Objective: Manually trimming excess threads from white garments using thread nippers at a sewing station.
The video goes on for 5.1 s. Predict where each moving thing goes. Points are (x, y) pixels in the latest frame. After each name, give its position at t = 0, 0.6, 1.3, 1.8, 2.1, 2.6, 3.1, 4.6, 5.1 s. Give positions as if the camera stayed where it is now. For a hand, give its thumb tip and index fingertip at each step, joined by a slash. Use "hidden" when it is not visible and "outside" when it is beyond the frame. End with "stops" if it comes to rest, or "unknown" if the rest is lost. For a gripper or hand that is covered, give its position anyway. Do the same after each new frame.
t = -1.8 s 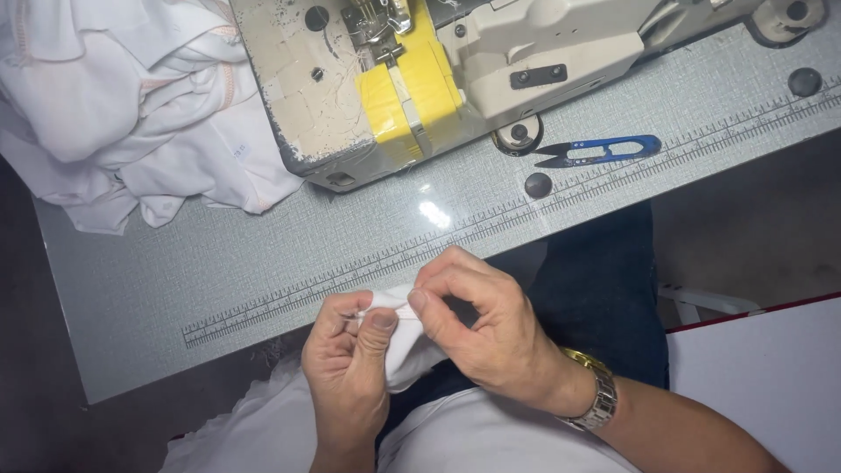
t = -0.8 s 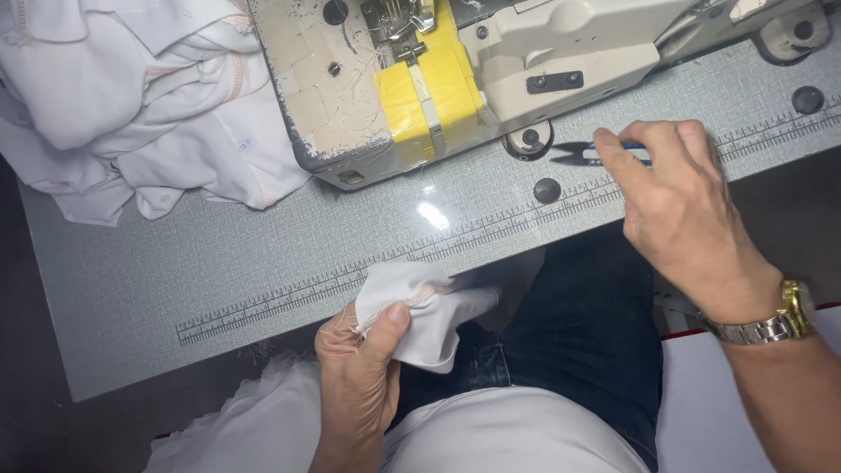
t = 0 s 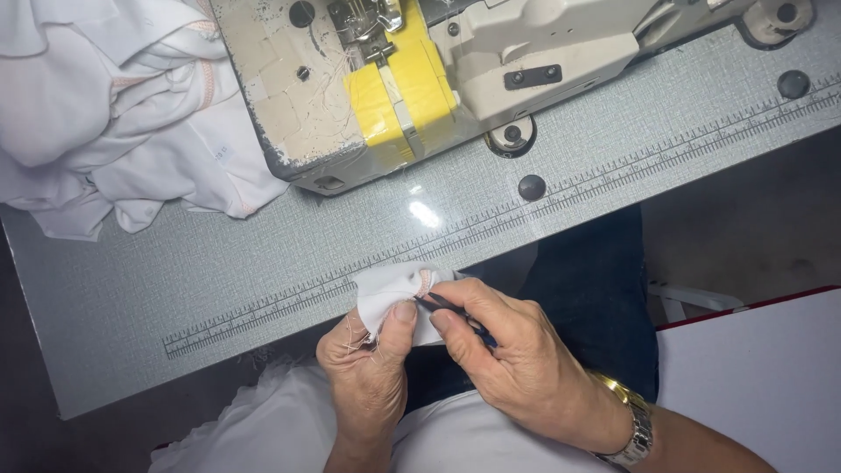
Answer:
blue thread nippers: (460, 319) (484, 304) (488, 272) (482, 278) (464, 328) (478, 316) (495, 333) hidden (693, 94)
white garment with orange stitching: (398, 300) (415, 301) (421, 305) (410, 313) (404, 307) (409, 304) (407, 309) (365, 362) (366, 365)
left hand: (412, 310)/(408, 279) (434, 319)/(429, 290) (423, 321)/(429, 295) (398, 314)/(406, 282) (402, 317)/(409, 291) (416, 320)/(414, 285) (396, 324)/(402, 292) (254, 369)/(256, 365) (294, 387)/(277, 373)
right hand: (439, 323)/(424, 297) (458, 310)/(448, 292) (486, 268)/(476, 280) (476, 294)/(462, 269) (438, 336)/(421, 309) (450, 319)/(439, 298) (448, 336)/(455, 331) unknown

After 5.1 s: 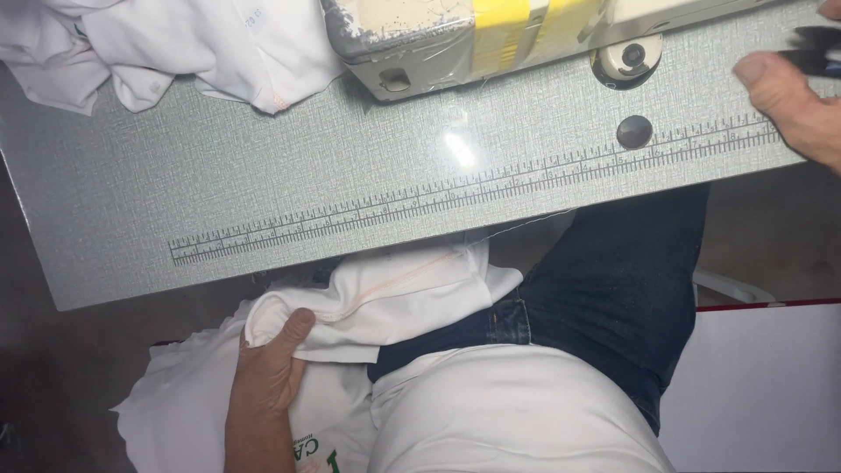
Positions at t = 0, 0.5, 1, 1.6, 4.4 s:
blue thread nippers: (825, 53) outside stops
white garment with orange stitching: (384, 302) (364, 299) (355, 197) (307, 177) (158, 168)
left hand: (308, 314)/(290, 296) (304, 291)/(323, 252) (238, 53)/(236, 12) outside (314, 231)/(272, 205)
right hand: (742, 73)/(762, 55) (523, 286)/(519, 241) (593, 290)/(569, 272) (598, 321)/(588, 274) (667, 260)/(639, 234)

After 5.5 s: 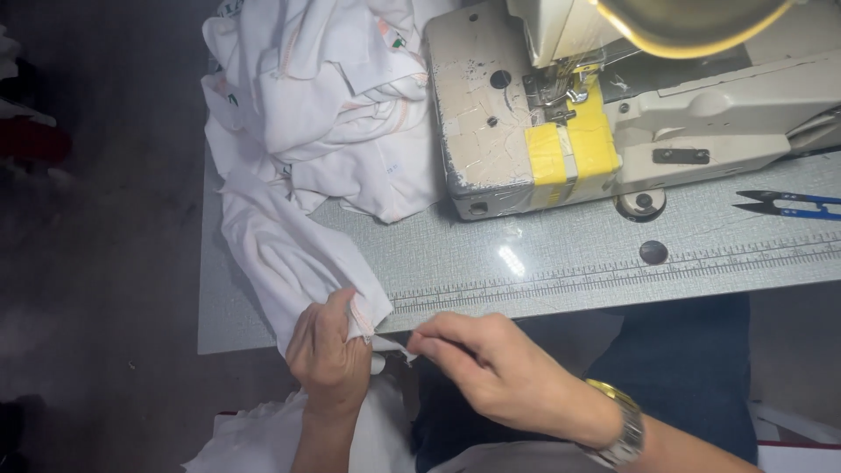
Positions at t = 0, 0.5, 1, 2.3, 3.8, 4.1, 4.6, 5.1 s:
white garment with orange stitching: (305, 269) (367, 273) (427, 271) (539, 333) (532, 325) (532, 323) (533, 326) (518, 326)
left hand: (327, 317)/(349, 294) (397, 284)/(416, 257) (485, 312)/(475, 274) (491, 295)/(521, 329) (534, 287)/(531, 266) (537, 290)/(534, 270) (538, 318)/(543, 294) (514, 282)/(525, 273)
right hand: (420, 343)/(410, 359) (528, 358)/(496, 364) (482, 329)/(511, 290) (594, 334)/(587, 317) (580, 251)/(566, 270) (574, 260)/(576, 279) (604, 292)/(598, 319) (577, 243)/(577, 230)

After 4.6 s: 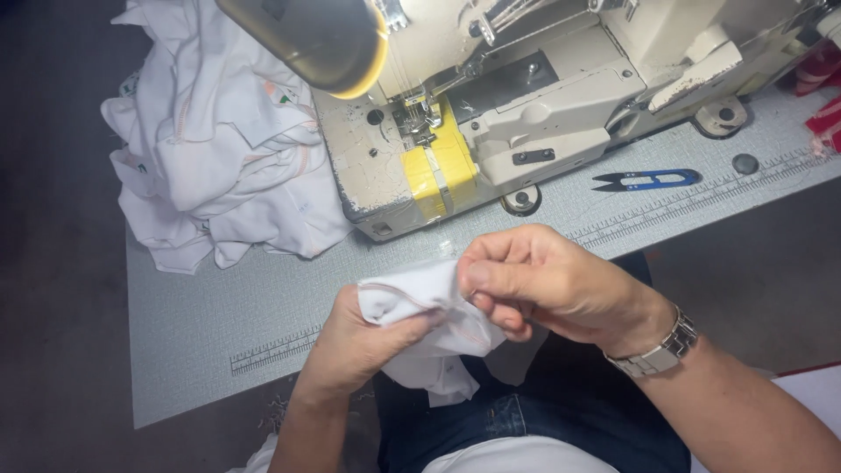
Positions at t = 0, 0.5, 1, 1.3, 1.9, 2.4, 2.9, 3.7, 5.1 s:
white garment with orange stitching: (428, 322) (424, 326) (415, 327) (405, 320) (413, 318) (405, 321) (398, 322) (413, 322) (402, 334)
left hand: (440, 316)/(443, 294) (411, 288)/(424, 279) (392, 290)/(397, 273) (414, 311)/(415, 279) (400, 309)/(411, 281) (385, 312)/(402, 282) (442, 330)/(442, 294) (400, 320)/(394, 285) (367, 310)/(371, 290)
right hand: (466, 278)/(472, 303) (448, 243)/(448, 232) (442, 310)/(433, 291) (442, 311)/(441, 298) (443, 313)/(435, 313) (442, 322)/(443, 297) (444, 313)/(448, 323) (536, 225)/(533, 236) (483, 307)/(482, 277)

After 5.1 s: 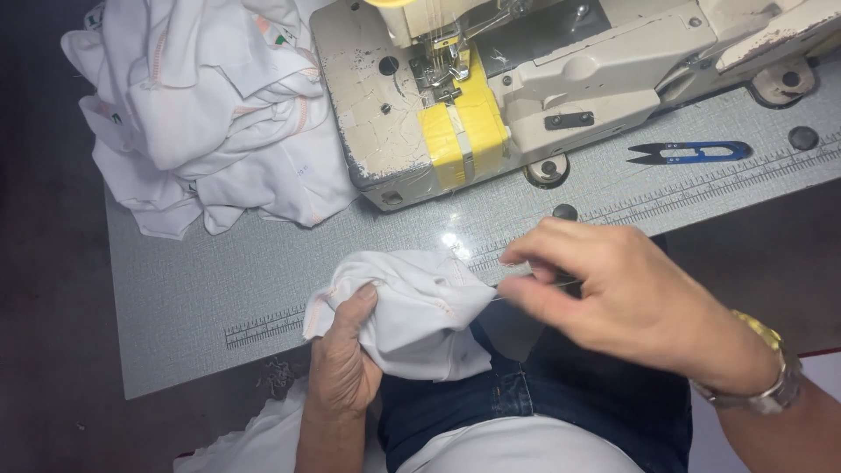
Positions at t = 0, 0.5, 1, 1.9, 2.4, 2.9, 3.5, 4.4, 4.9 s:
white garment with orange stitching: (410, 313) (359, 320) (409, 329) (419, 304) (425, 311) (406, 308) (398, 311) (387, 319) (365, 338)
left hand: (373, 287)/(377, 263) (323, 287)/(302, 282) (374, 301)/(387, 285) (457, 315)/(444, 277) (431, 307)/(416, 264) (406, 313)/(395, 265) (395, 305)/(391, 263) (385, 308)/(368, 276) (329, 348)/(329, 325)
right hand: (507, 291)/(505, 257) (693, 274)/(679, 274) (663, 242)/(657, 231) (473, 291)/(482, 306) (519, 251)/(514, 258) (461, 304)/(478, 324) (457, 317)/(453, 288) unknown

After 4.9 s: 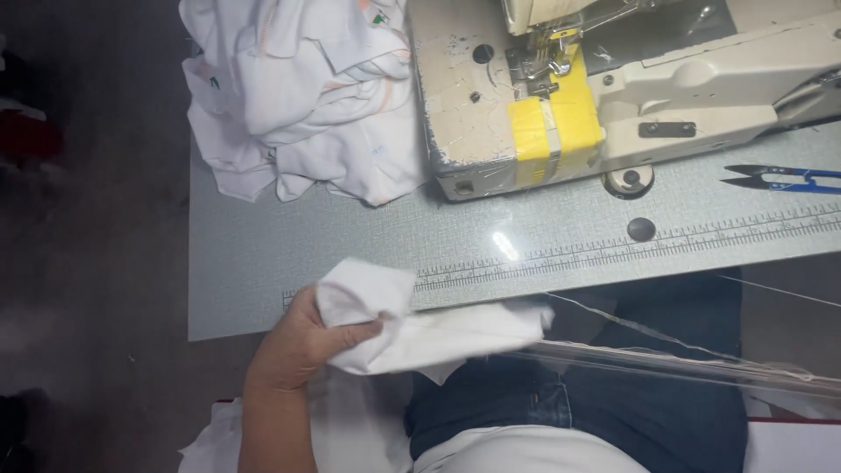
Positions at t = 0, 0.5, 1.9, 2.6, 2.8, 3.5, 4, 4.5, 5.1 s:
white garment with orange stitching: (414, 326) (418, 343) (455, 346) (464, 343) (456, 343) (448, 337) (481, 365) (483, 317) (486, 340)
left hand: (380, 330)/(380, 307) (402, 310)/(407, 337) (451, 311)/(443, 344) (472, 372)/(461, 358) (473, 354)/(453, 357) (460, 353)/(437, 372) (484, 375)/(456, 384) (454, 326)/(448, 317) (476, 320)/(450, 339)

